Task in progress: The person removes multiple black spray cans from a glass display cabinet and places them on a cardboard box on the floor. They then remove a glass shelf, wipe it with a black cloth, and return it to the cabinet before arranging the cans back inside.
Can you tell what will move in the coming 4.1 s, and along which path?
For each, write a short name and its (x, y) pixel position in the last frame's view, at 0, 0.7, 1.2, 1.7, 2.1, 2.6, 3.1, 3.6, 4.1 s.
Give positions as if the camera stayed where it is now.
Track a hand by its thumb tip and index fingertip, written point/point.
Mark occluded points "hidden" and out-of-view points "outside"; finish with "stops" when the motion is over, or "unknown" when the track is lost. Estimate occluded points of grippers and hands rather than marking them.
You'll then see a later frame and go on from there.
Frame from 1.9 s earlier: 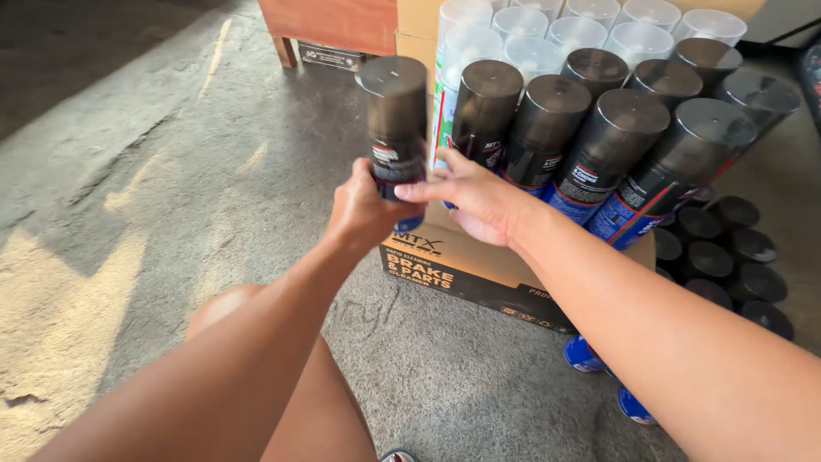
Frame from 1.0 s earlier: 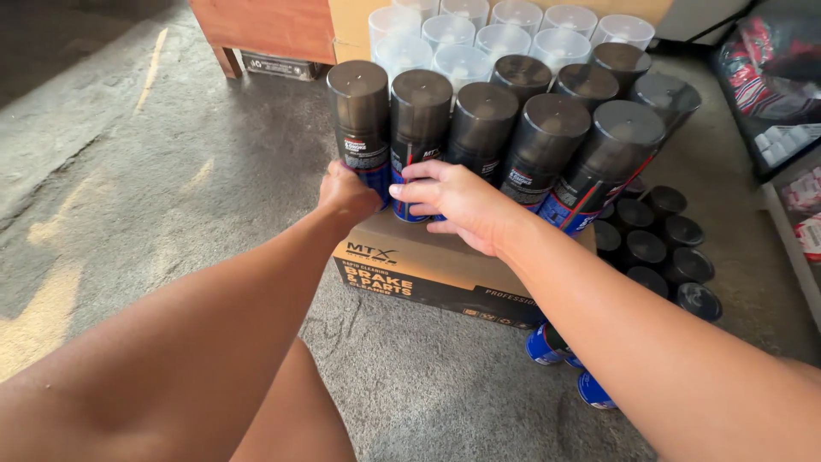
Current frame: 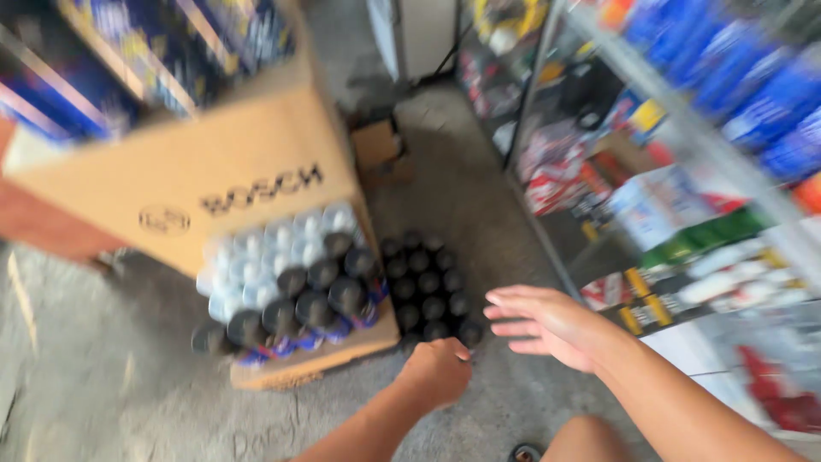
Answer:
left hand: (459, 362)/(461, 355) outside outside outside outside outside outside outside outside
right hand: (497, 295)/(491, 298) outside outside outside outside outside outside outside outside

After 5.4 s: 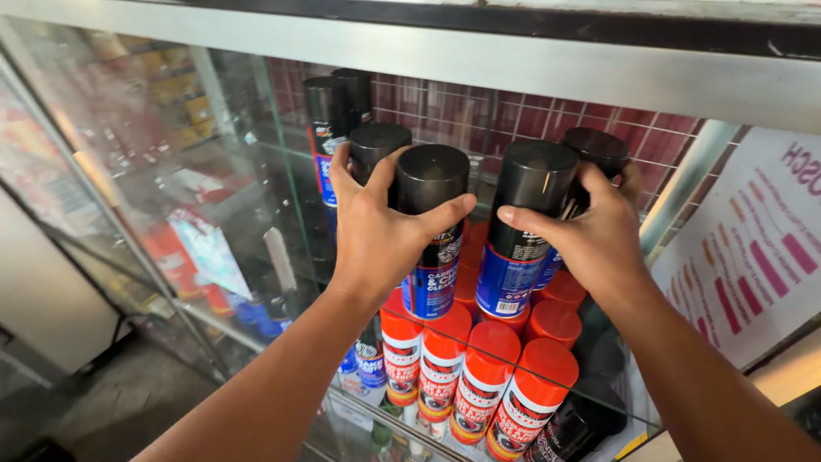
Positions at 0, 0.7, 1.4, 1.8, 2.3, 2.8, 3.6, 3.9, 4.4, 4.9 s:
black-capped blue spray can: (523, 231) (513, 237) (506, 269) outside hidden hidden outside outside outside outside
black-capped blue spray can: (580, 193) (573, 202) (527, 192) outside hidden hidden outside outside outside outside
black-capped blue spray can: (431, 231) (454, 274) (440, 405) hidden hidden hidden outside outside outside outside
black-capped blue spray can: (377, 167) (422, 200) (416, 282) hidden hidden hidden outside outside outside outside
left hand: (467, 206)/(408, 152) (488, 223)/(448, 154) (479, 303)/(445, 187) unknown
right hand: (507, 217)/(549, 164) (501, 223)/(524, 164) (507, 256)/(494, 173) (385, 433)/(320, 329) outside outside outside outside outside outside

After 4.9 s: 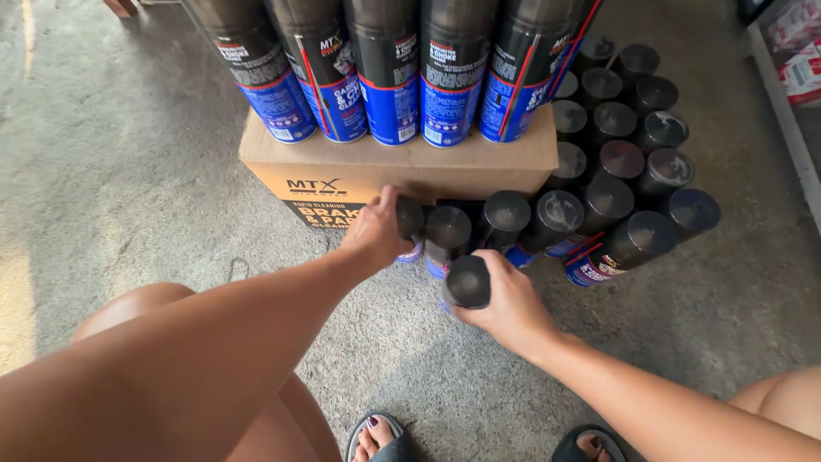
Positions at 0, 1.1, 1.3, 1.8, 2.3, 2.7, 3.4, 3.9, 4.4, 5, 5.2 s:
black-capped blue spray can: (464, 285) (486, 285) (466, 279) (358, 258) (359, 228) stops
black-capped blue spray can: (445, 237) (450, 229) (463, 232) (457, 226) (450, 238) (443, 238) hidden hidden hidden hidden hidden
left hand: (413, 248)/(398, 190) (456, 275)/(458, 267) (453, 328)/(442, 278) (389, 268)/(353, 261) (379, 261)/(377, 259) (441, 285)/(442, 286) outside unknown
right hand: (451, 308)/(474, 259) (476, 313)/(490, 263) (457, 309)/(472, 256) (435, 279)/(449, 258) (457, 261)/(446, 209) (461, 256)/(443, 217) unknown

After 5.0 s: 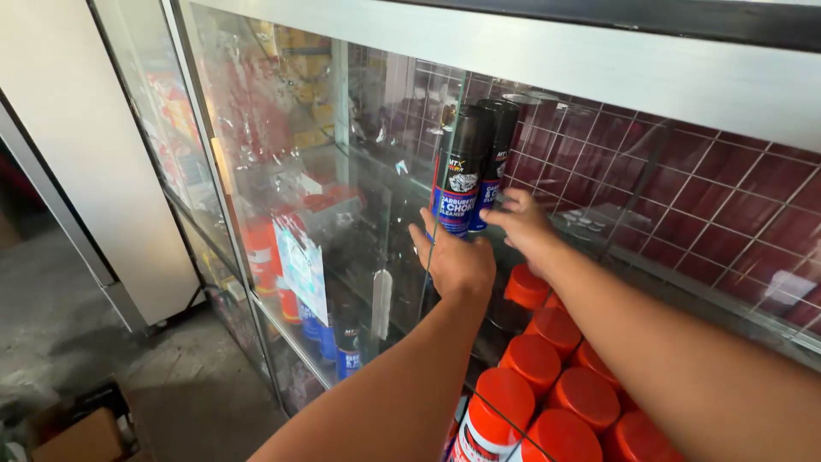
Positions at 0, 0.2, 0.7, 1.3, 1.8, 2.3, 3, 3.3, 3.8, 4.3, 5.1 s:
black-capped blue spray can: (462, 171) (465, 179) (470, 177) (466, 182) (518, 209) (538, 273) outside outside hidden hidden outside
black-capped blue spray can: (493, 160) (496, 169) (504, 162) (499, 155) (505, 151) (532, 184) outside outside outside outside outside
left hand: (481, 242)/(419, 213) (479, 237)/(421, 211) (484, 222)/(423, 203) (483, 220)/(424, 204) (522, 266)/(476, 231) (539, 372)/(465, 276) outside unknown
right hand: (483, 213)/(506, 191) (479, 226)/(503, 200) (486, 219)/(503, 188) (485, 214)/(488, 197) (482, 209)/(484, 197) (509, 222)/(513, 204) outside outside unknown

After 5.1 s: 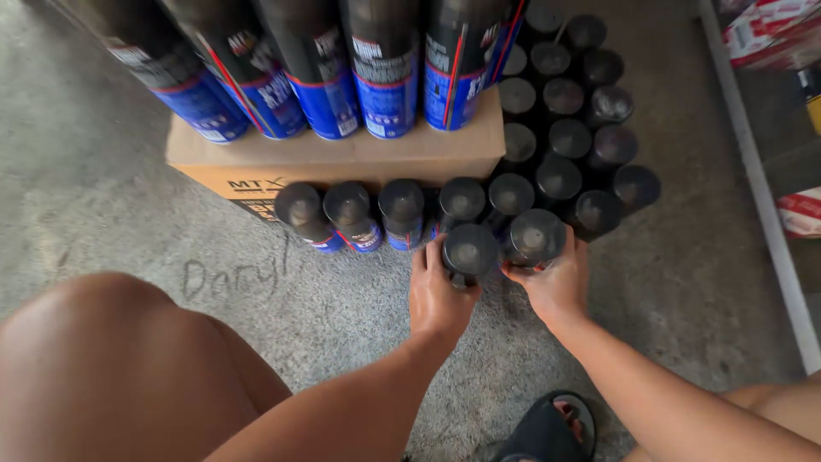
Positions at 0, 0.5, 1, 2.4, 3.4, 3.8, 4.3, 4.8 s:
black-capped blue spray can: (467, 257) (456, 260) (488, 271) hidden hidden hidden hidden hidden
black-capped blue spray can: (532, 243) (521, 247) (541, 263) hidden hidden hidden hidden hidden
left hand: (474, 284)/(446, 235) (472, 278)/(437, 243) (499, 319)/(481, 324) unknown
right hand: (503, 268)/(545, 228) (503, 258)/(530, 235) (504, 301)/(504, 299) unknown

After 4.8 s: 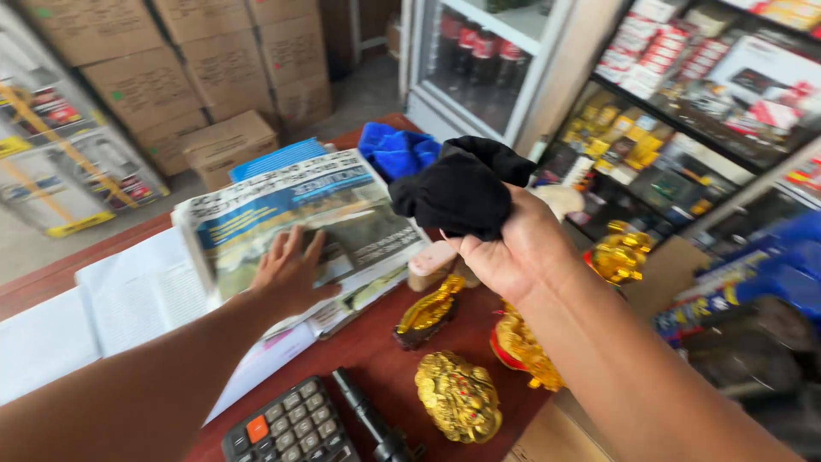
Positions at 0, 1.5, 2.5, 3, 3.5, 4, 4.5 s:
black cloth: (462, 189) outside outside outside outside outside outside
folded newspaper: (301, 231) (779, 276) hidden hidden hidden hidden hidden
left hand: (345, 292)/(327, 222) (785, 362)/(743, 312) outside outside outside outside outside
right hand: (480, 180)/(457, 176) outside outside outside outside outside outside

